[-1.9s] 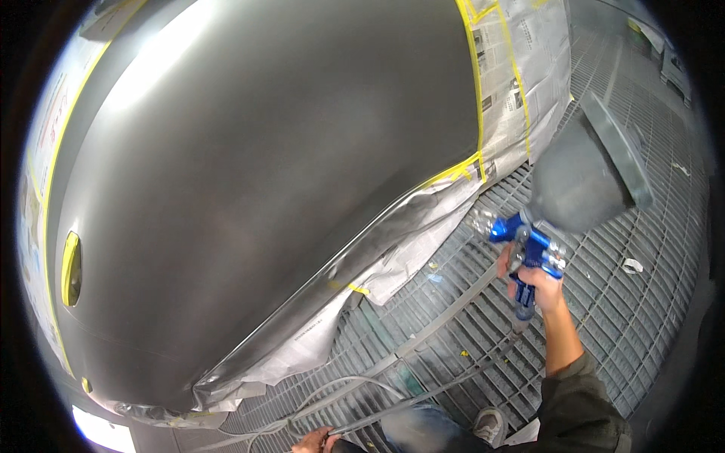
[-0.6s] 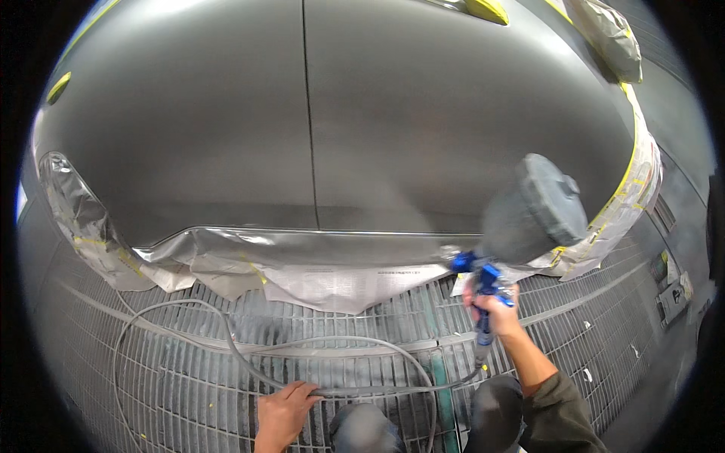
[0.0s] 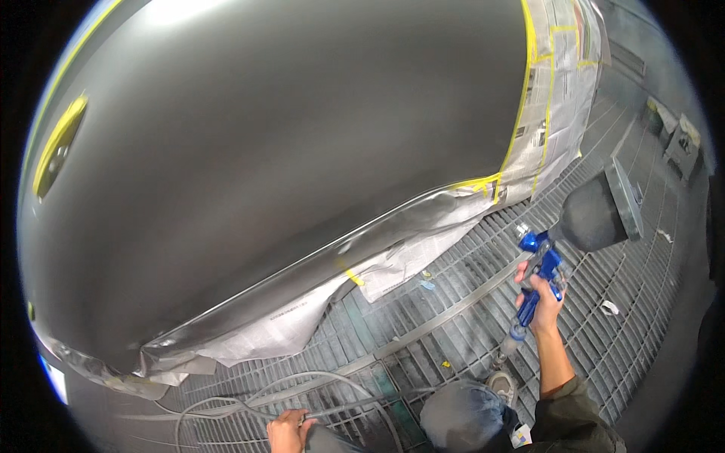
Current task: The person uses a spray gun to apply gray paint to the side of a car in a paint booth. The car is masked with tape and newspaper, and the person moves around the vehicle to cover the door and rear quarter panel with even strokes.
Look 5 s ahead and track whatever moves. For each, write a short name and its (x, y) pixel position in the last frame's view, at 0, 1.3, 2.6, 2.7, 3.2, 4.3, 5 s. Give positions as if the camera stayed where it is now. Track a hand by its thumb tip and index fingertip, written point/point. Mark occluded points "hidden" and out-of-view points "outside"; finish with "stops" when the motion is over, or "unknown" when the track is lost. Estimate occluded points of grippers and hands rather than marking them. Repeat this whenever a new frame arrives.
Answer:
blue spray gun with gray cup: (552, 242) (534, 230) (510, 274) (530, 279) (593, 278) (611, 302) (588, 290)
gray air hose: (351, 405) (353, 409) (383, 403) (384, 404) (410, 395) (468, 373) (386, 364)
small white cloth: hidden hidden hidden hidden (325, 432) (423, 392) hidden
left hand: (312, 420)/(304, 413) (306, 421)/(296, 414) (346, 418)/(335, 414) (345, 419)/(335, 414) (361, 403)/(352, 398) (442, 358)/(433, 351) (459, 351)/(450, 343)
right hand: (535, 274)/(529, 262) (530, 254)/(515, 255) (505, 297)/(494, 288) (519, 302)/(510, 292) (577, 302)/(567, 296) (595, 319)/(576, 320) (579, 302)/(559, 300)

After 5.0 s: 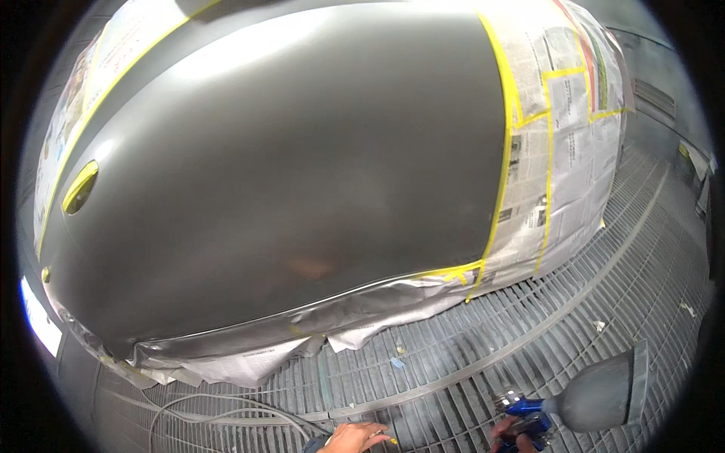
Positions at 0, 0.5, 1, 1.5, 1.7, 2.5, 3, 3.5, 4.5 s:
blue spray gun with gray cup: (546, 410) (528, 404) (582, 364) (595, 263) (563, 355) (540, 431) (570, 370) (304, 315) (174, 424)
gray air hose: (312, 426) (294, 432) (328, 428) (390, 427) outside outside (355, 439) outside outside
small white cloth: hidden hidden (351, 436) (327, 439) (326, 446) outside outside outside hidden
left hand: (387, 436)/(383, 427) (405, 443)/(400, 439) (416, 432)/(414, 420) (372, 417)/(369, 403) outside/(362, 446) outside/(398, 450) outside/(407, 450) (331, 445)/(325, 431) outside
right hand: (525, 424)/(508, 414) (508, 422)/(492, 417) (536, 401)/(526, 380) (536, 330)/(504, 312) (498, 415)/(476, 379) outside/(466, 429) (528, 427)/(502, 405) (309, 388)/(311, 375) outside

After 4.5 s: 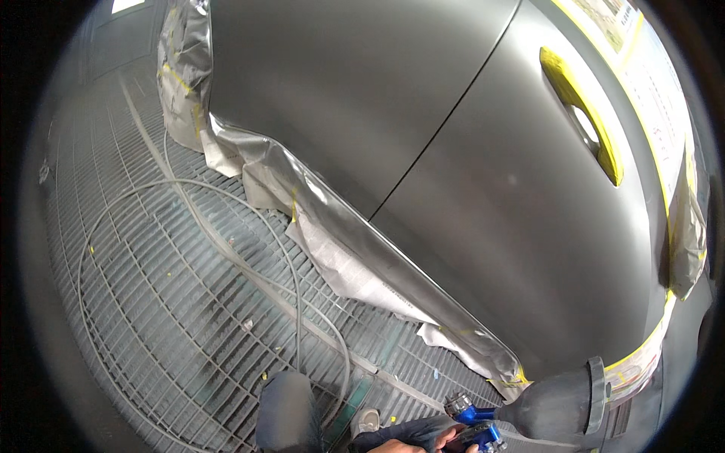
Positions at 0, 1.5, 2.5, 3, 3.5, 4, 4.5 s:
gray air hose: (338, 408) hidden hidden hidden hidden hidden (75, 72)

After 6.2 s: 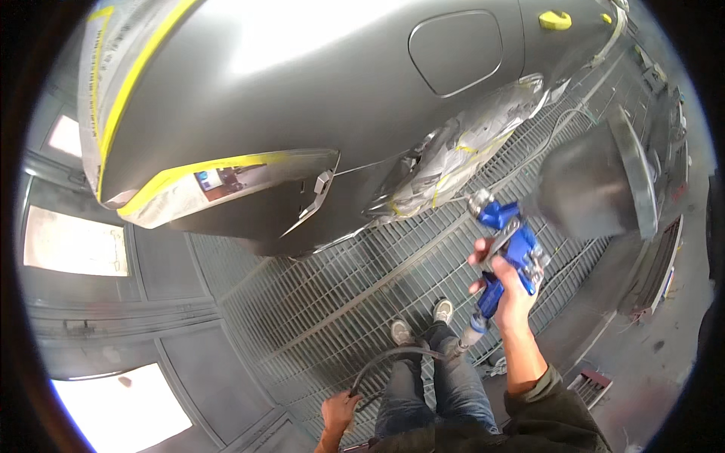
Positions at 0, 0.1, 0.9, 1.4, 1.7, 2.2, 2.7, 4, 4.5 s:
blue spray gun with gray cup: (521, 222) (509, 220) (448, 225) (485, 202) (498, 200) (561, 180) (576, 168) (429, 347) (430, 385)
gray air hose: (385, 356) (379, 350) (375, 356) (381, 348) (387, 342) (398, 322) (417, 307) (318, 392) (370, 395)
left hand: (360, 395)/(351, 396) (356, 391)/(347, 393) (349, 393)/(342, 392) (353, 384)/(347, 382) (362, 377)/(356, 375) (373, 365)/(365, 363) (400, 359)/(387, 359) (301, 394)/(302, 388) (403, 426)/(405, 410)
right hand: (495, 265)/(489, 241) (483, 251)/(480, 232) (429, 263)/(418, 253) (468, 242)/(457, 226) (478, 238)/(466, 217) (541, 203)/(536, 193) (554, 187)/(552, 179) (403, 369)/(400, 350) (386, 410)/(398, 381)

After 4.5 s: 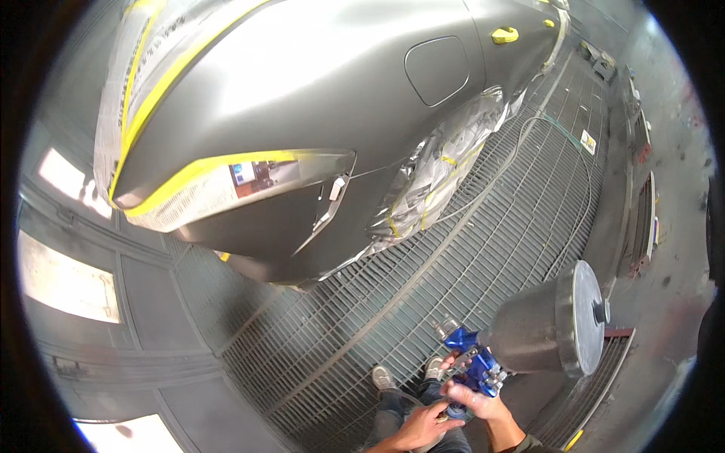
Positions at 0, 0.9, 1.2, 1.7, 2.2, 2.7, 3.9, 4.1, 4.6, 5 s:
blue spray gun with gray cup: (485, 349) (508, 332) (496, 344) (499, 320) (469, 349) (534, 316) (574, 342) (578, 337) (561, 341) (469, 406)
gray air hose: (415, 400) (420, 386) (419, 388) (405, 390) (398, 382) (408, 410) (426, 394) (423, 391) (405, 399) (374, 396)
small white cloth: (424, 447) (418, 429) (407, 438) (406, 445) (394, 447) (363, 447) outside outside (301, 444) (248, 409)
left hand: (459, 420)/(455, 406) (436, 414)/(432, 401) (429, 416)/(422, 405) (424, 419)/(417, 411) (412, 418)/(405, 413) (370, 421)/(361, 415) (322, 432)/(315, 432) (323, 443)/(319, 445) (303, 428)/(299, 429) (254, 390)/(250, 390)
right hand: (450, 390)/(452, 358) (493, 353)/(479, 347) (483, 363)/(471, 357) (479, 341)/(487, 321) (447, 374)/(447, 358) (508, 345)/(513, 326) (552, 367)/(546, 353) (560, 361)/(553, 347) (542, 364)/(537, 349) (440, 422)/(442, 410)

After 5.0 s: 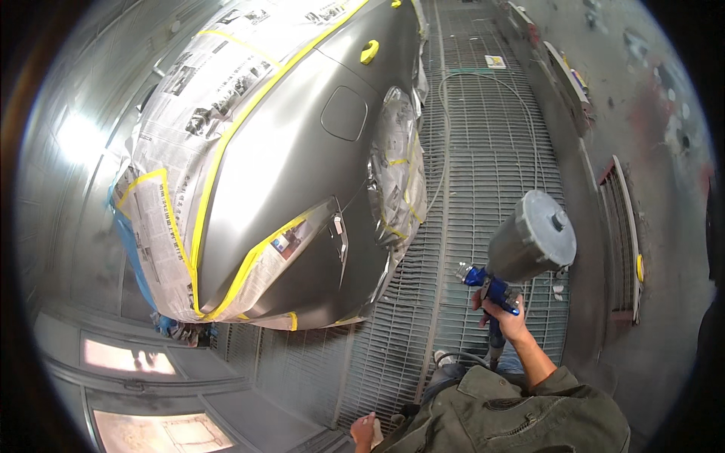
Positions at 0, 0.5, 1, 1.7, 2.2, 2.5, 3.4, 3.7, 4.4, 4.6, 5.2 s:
blue spray gun with gray cup: (494, 281) (494, 328) (522, 325) (493, 323) (468, 304) (464, 305) (473, 285) (477, 247) (451, 242) (464, 249) (486, 272)
gray air hose: (464, 357) (467, 372) (474, 373) (464, 365) (433, 337) (432, 342) (470, 317) (470, 311) (446, 311) (451, 322) (449, 346)
small white cloth: (377, 433) (378, 430) (396, 450) (409, 447) (439, 366) (452, 350) (468, 334) (456, 338) (436, 334) (439, 342) (429, 381)
left hand: (373, 413)/(370, 418) (377, 408)/(372, 409) (395, 427)/(390, 429) (411, 424)/(405, 426) (445, 352)/(445, 343) (459, 337)/(458, 328) (475, 319)/(474, 312) (471, 327)/(465, 313) (444, 318)/(436, 307) (438, 325)/(439, 318) (428, 366)/(423, 363)
right hand: (485, 303)/(480, 296) (482, 350)/(479, 340) (511, 347)/(508, 340) (485, 344)/(483, 331) (456, 320)/(451, 313) (457, 319)/(452, 312) (471, 300)/(465, 298) (476, 259)/(470, 258) (449, 256)/(441, 246) (459, 268)/(455, 247) (490, 283)/(479, 280)

